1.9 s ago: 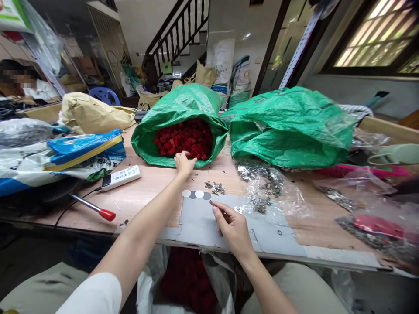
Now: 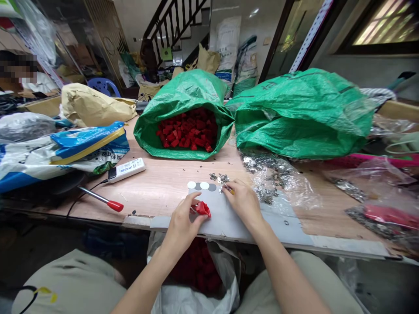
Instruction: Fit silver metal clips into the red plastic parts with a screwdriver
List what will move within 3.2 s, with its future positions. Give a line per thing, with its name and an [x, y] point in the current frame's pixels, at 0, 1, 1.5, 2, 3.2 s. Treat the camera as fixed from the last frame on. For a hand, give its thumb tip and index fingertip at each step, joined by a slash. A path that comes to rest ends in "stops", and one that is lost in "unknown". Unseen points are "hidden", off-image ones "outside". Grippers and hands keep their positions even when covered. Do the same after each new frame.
small yellow-handled screwdriver: [228, 188] [216, 209] [209, 202] [209, 204] [246, 197]
silver metal clip: [221, 189] [208, 210] [206, 208] hidden hidden
left hand: [204, 214]/[203, 196] [202, 220]/[203, 216] [200, 215]/[193, 209] [200, 218]/[197, 212] [202, 220]/[204, 214]
right hand: [226, 188]/[223, 189] [209, 213]/[210, 209] [205, 205]/[210, 211] [203, 205]/[207, 214] [245, 201]/[246, 206]

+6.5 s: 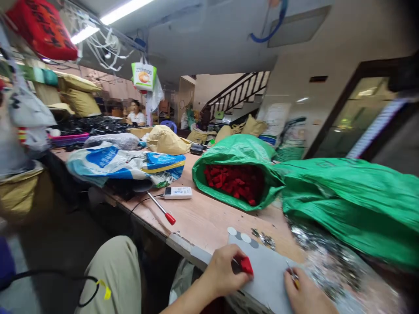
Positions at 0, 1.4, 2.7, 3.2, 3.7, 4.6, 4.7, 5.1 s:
small yellow-handled screwdriver: [294, 277] [304, 289] [259, 272] [258, 268] [256, 266] [258, 280] stops
red plastic part: [246, 266] [244, 258] [237, 263] stops
silver metal clip: hidden [287, 277] [245, 267] [245, 267] hidden hidden hidden hidden
left hand: [250, 279]/[249, 265] [248, 266]/[246, 256] [236, 266]/[237, 261] [236, 266]/[241, 258] [240, 270]/[243, 263] stops
right hand: [287, 271]/[286, 275] [288, 280]/[289, 284] [246, 263]/[249, 274] [245, 260]/[248, 275] [250, 259]/[248, 268] [252, 275]/[248, 277] [253, 276]/[249, 278] [250, 274]/[247, 275]

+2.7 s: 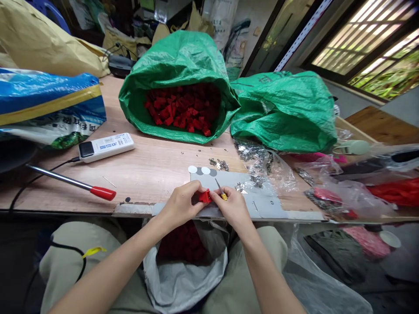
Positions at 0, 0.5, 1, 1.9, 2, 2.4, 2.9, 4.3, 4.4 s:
right hand: [211, 191]/[213, 197] [212, 192]/[213, 200] [216, 190]/[213, 194] [217, 200]/[212, 199] stops

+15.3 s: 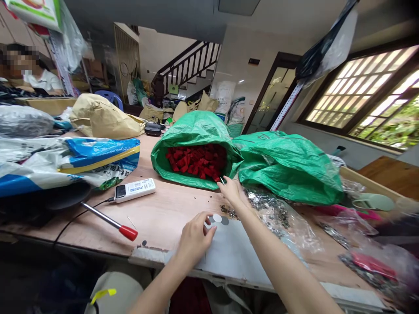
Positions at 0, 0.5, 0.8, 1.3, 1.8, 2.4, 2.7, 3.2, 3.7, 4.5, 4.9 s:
small yellow-handled screwdriver: [223, 181] [221, 203] [234, 238] [234, 214] [235, 228] [230, 231] [231, 231] [228, 230] [224, 232] [240, 260] [245, 266]
red plastic part: [217, 180] [207, 208] [211, 230] [210, 233] [208, 227] [208, 231] [211, 233] [210, 232] [209, 235] [222, 258] [228, 265]
silver metal clip: hidden hidden hidden [227, 215] [218, 223] [216, 231] hidden hidden hidden hidden hidden
left hand: [213, 225]/[215, 216] [211, 222]/[204, 202] [217, 234]/[215, 225] [214, 239]/[212, 230] [214, 234]/[211, 223] [212, 237]/[213, 228] [213, 239]/[216, 229] [213, 238]/[215, 228] [213, 239]/[214, 230] [219, 261]/[226, 254] [229, 273]/[228, 259]
right hand: [219, 181]/[219, 180] [210, 201]/[212, 209] [229, 235]/[224, 236] [231, 214]/[230, 217] [219, 225]/[220, 219] [215, 228]/[221, 211] [218, 232]/[221, 208] [214, 232]/[216, 218] [216, 229]/[219, 240] [230, 255]/[227, 263] [236, 262]/[232, 269]

